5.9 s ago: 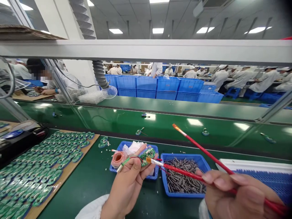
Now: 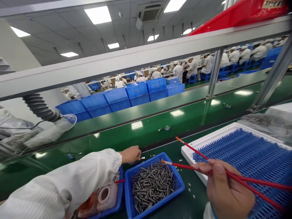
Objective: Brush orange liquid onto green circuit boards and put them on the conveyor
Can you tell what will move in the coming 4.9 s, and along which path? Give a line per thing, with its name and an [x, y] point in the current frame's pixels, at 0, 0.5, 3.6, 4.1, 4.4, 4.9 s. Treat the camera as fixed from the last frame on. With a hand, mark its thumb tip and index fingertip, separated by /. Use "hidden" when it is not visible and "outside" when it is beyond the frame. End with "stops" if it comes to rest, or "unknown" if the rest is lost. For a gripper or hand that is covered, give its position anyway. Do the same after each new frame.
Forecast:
pair of red-handled brushes: [219, 171] [172, 160] hidden hidden hidden [116, 218]
green circuit board with wires: [138, 159] [129, 167] stops
green circuit board with wires: hidden [72, 152] [75, 207] [41, 201] [46, 201] [56, 193]
left hand: [144, 156]/[144, 153] [79, 145]/[91, 135] [57, 204]/[84, 186] [28, 204]/[49, 183] [30, 210]/[49, 187] [52, 191]/[63, 176]
right hand: [215, 164]/[209, 162] [178, 162]/[176, 156] unknown

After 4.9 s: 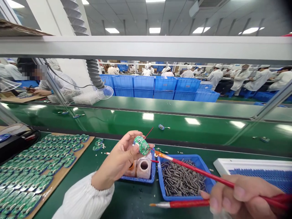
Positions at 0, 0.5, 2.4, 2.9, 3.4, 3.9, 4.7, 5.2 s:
pair of red-handled brushes: [217, 191] [257, 176] [166, 171] [160, 173] [165, 174] [190, 174] [197, 160] [192, 165]
green circuit board with wires: [141, 145] [157, 120] [160, 131] stops
green circuit board with wires: hidden hidden [78, 184] [84, 181] [88, 180] [92, 178] [93, 155] [108, 171]
left hand: [142, 143]/[142, 135] [162, 119]/[161, 117] [80, 189]/[82, 172] unknown
right hand: [247, 196]/[238, 196] [254, 174]/[244, 173] [150, 163]/[145, 167] [149, 167]/[144, 168] [169, 195]/[158, 187] [182, 173]/[177, 170] [206, 157]/[202, 158] unknown

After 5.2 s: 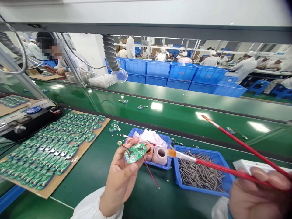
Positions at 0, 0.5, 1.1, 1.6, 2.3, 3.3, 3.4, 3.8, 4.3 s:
pair of red-handled brushes: [234, 163] [227, 167] [219, 170] [231, 157] [151, 151] [178, 155] [179, 153] [188, 159] [224, 205]
green circuit board with wires: [136, 153] [143, 160] [142, 159] [121, 141] [117, 144] [119, 146] [119, 145] [126, 147] [136, 150]
left hand: [136, 162]/[128, 146] [136, 168]/[140, 149] [136, 168]/[138, 148] [111, 140]/[117, 130] [107, 143]/[113, 134] [110, 143]/[116, 137] [110, 144]/[116, 137] [115, 145]/[123, 136] [129, 149]/[136, 140]

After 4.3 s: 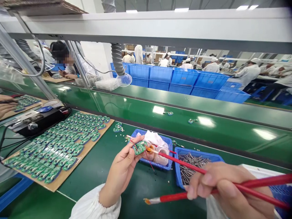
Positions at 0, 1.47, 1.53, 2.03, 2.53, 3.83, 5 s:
pair of red-handled brushes: [214, 184] hidden hidden hidden hidden hidden outside
green circuit board with wires: [140, 148] [256, 139] stops
green circuit board with wires: hidden hidden hidden hidden hidden [122, 109] [178, 143]
green circuit board with wires: hidden [215, 122] [215, 122] [226, 123] [209, 143] hidden [199, 145]
left hand: [135, 145]/[141, 138] [201, 116]/[199, 113] [201, 116]/[200, 114] [227, 127]/[224, 123] [215, 143]/[212, 140] [124, 119]/[126, 107] [177, 144]/[173, 131]

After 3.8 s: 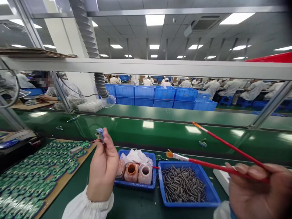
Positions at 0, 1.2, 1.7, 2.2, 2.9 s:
pair of red-handled brushes: hidden [212, 165] [203, 176] [193, 189] [253, 177]
green circuit board with wires: [100, 134] [149, 159] [144, 154] [143, 152] [163, 124]
left hand: [103, 144]/[104, 132] [146, 160]/[146, 148] [144, 154]/[141, 142] [143, 152]/[140, 141] [175, 128]/[174, 126]

